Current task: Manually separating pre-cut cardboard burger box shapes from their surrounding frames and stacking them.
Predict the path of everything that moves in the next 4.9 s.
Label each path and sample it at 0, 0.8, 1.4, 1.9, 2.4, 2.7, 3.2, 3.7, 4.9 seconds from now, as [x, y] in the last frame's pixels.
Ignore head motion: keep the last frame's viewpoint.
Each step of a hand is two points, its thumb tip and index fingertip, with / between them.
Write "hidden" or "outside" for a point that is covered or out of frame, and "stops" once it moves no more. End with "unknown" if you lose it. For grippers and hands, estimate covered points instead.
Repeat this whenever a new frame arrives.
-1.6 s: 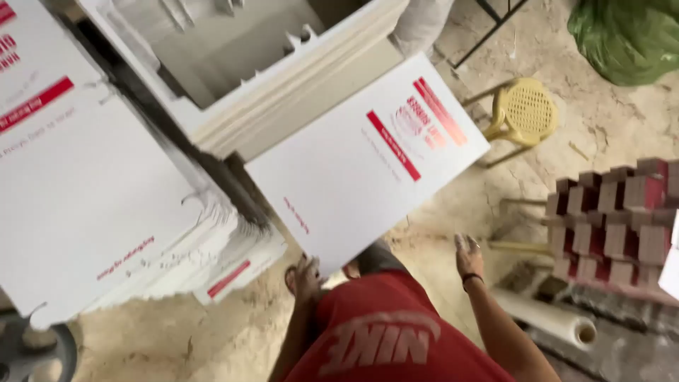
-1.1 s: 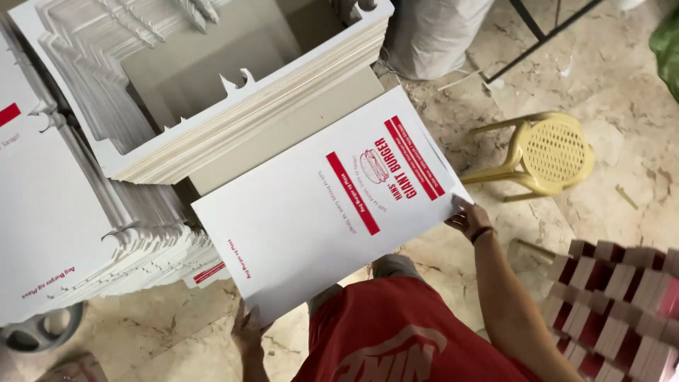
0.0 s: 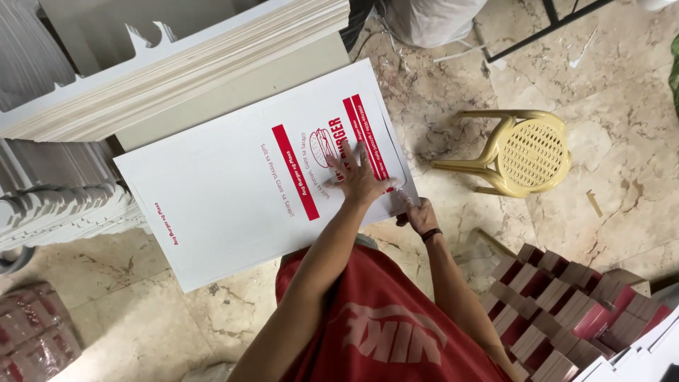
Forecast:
white and red printed burger box blank: [267, 175] [265, 171] [263, 174] [263, 177] [262, 175] [265, 176] [273, 171] [280, 175] [290, 173]
white cardboard offcut frame: [267, 175] [267, 171] [271, 180] [263, 171] [261, 173] [265, 176] [277, 170] [289, 174] [291, 176]
left hand: [397, 182]/[360, 144] [375, 181]/[361, 147] [310, 117]/[297, 82] [331, 163]/[347, 121] [333, 158]/[344, 124] [295, 209]/[305, 175] [286, 238]/[318, 222] [305, 236]/[331, 224] [304, 225]/[324, 196]
right hand: [400, 199]/[401, 204] [420, 178]/[405, 192] [377, 86]/[384, 92] [351, 82]/[385, 86] [358, 89]/[374, 95] [446, 145]/[451, 149] [313, 238]/[314, 244] [324, 234]/[324, 240] [307, 233]/[312, 254]

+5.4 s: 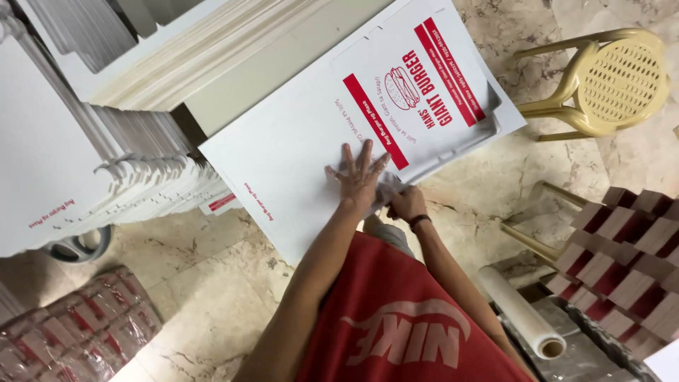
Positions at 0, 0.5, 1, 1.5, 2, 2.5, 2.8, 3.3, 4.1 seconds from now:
white and red printed burger box blank: [359, 125] [359, 129] [358, 141] [358, 153] [354, 159] [371, 149] [369, 163] [358, 216] [333, 177]
white cardboard offcut frame: [361, 127] [361, 131] [361, 142] [357, 158] [354, 163] [371, 149] [369, 163] [358, 216] [333, 177]
left hand: [361, 187]/[387, 154] [360, 204]/[371, 169] [292, 244]/[305, 209] [281, 236]/[308, 208] [277, 231]/[297, 188] [262, 156]/[245, 128] [261, 202]/[255, 192] [356, 284]/[357, 275] [401, 222]/[402, 226]
right hand: [384, 188]/[386, 208] [391, 194]/[395, 203] [293, 254]/[303, 245] [284, 260]/[295, 267] [268, 262]/[275, 259] [309, 246]/[316, 248] [360, 268]/[364, 268] [468, 258]/[471, 256] [478, 195]/[482, 189]

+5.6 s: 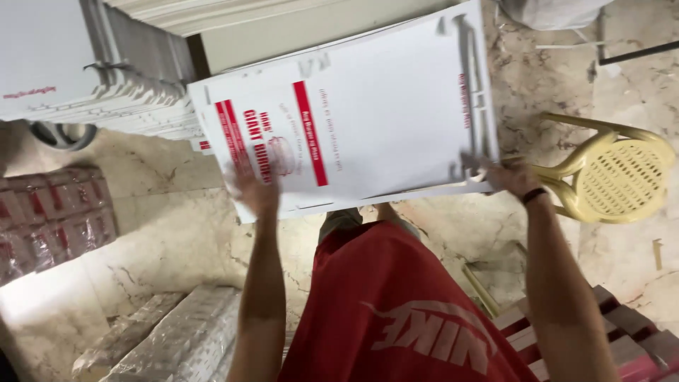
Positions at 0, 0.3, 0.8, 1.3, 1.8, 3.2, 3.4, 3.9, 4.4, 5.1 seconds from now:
white and red printed burger box blank: [345, 122] [359, 122] [367, 119] [362, 129] [376, 117] [357, 143] [372, 138] [385, 140] [374, 122] [361, 125]
white cardboard offcut frame: [348, 122] [347, 122] [346, 119] [336, 130] [341, 117] [339, 127] [348, 125] [353, 132] [344, 116] [329, 106]
left hand: [276, 164]/[239, 152] [246, 198]/[240, 193] [307, 178]/[297, 132] [336, 190]/[349, 138] [249, 157]/[211, 134] [216, 182]/[229, 175] [224, 179]/[239, 176] [219, 183]/[239, 180] [223, 165]/[216, 160] [188, 144]/[186, 146]
right hand: [495, 157]/[476, 156] [528, 172]/[486, 184] [359, 191]/[359, 191] [348, 188]/[333, 209] [357, 191]/[351, 199] [483, 104]/[485, 105] [465, 97]/[467, 110] [476, 112]/[484, 126] [470, 110]/[488, 108] [499, 92]/[501, 106]

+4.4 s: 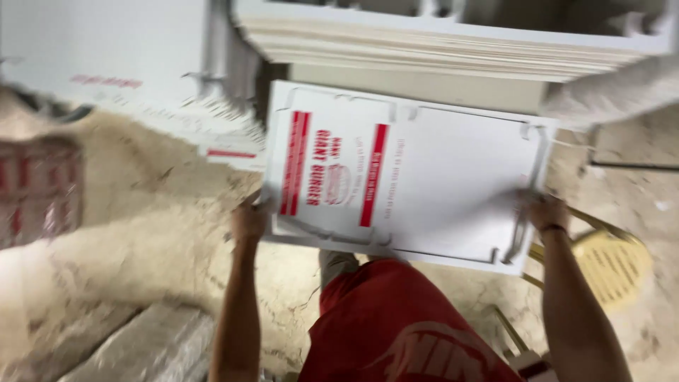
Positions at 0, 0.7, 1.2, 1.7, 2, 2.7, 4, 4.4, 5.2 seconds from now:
white cardboard offcut frame: [403, 178] [400, 173] [413, 191] [460, 119] outside outside outside outside outside
left hand: [271, 200]/[260, 191] [254, 178]/[246, 178] [230, 205]/[227, 211] [207, 125]/[210, 137] outside outside outside outside outside
right hand: [518, 199]/[531, 200] [560, 196]/[559, 209] [600, 200]/[614, 235] outside outside outside outside outside outside

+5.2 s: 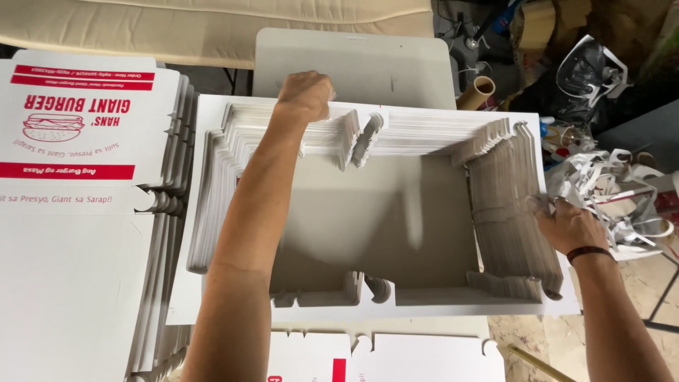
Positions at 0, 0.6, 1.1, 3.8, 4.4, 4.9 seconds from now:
white cardboard offcut frame: [371, 207] [351, 206] [344, 201] hidden hidden hidden
left hand: [317, 110]/[323, 109] [326, 112]/[330, 92] outside/[226, 369] outside unknown
right hand: [533, 198]/[549, 201] [534, 224]/[549, 216] outside/[566, 375] outside outside outside

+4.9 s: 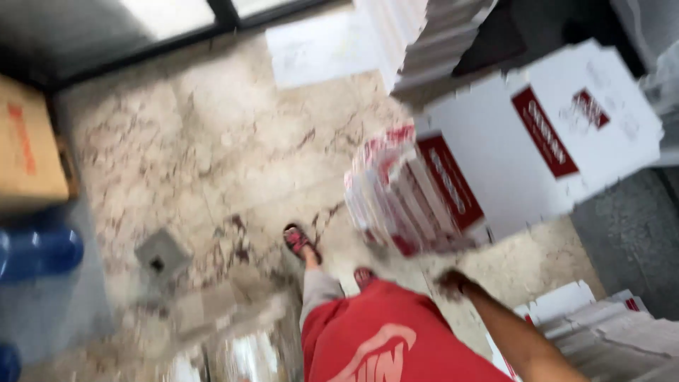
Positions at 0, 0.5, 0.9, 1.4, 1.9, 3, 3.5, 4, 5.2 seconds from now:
right hand: [435, 287]/[437, 291] [350, 240]/[350, 250] [359, 139]/[355, 149] outside/[409, 20] outside outside unknown

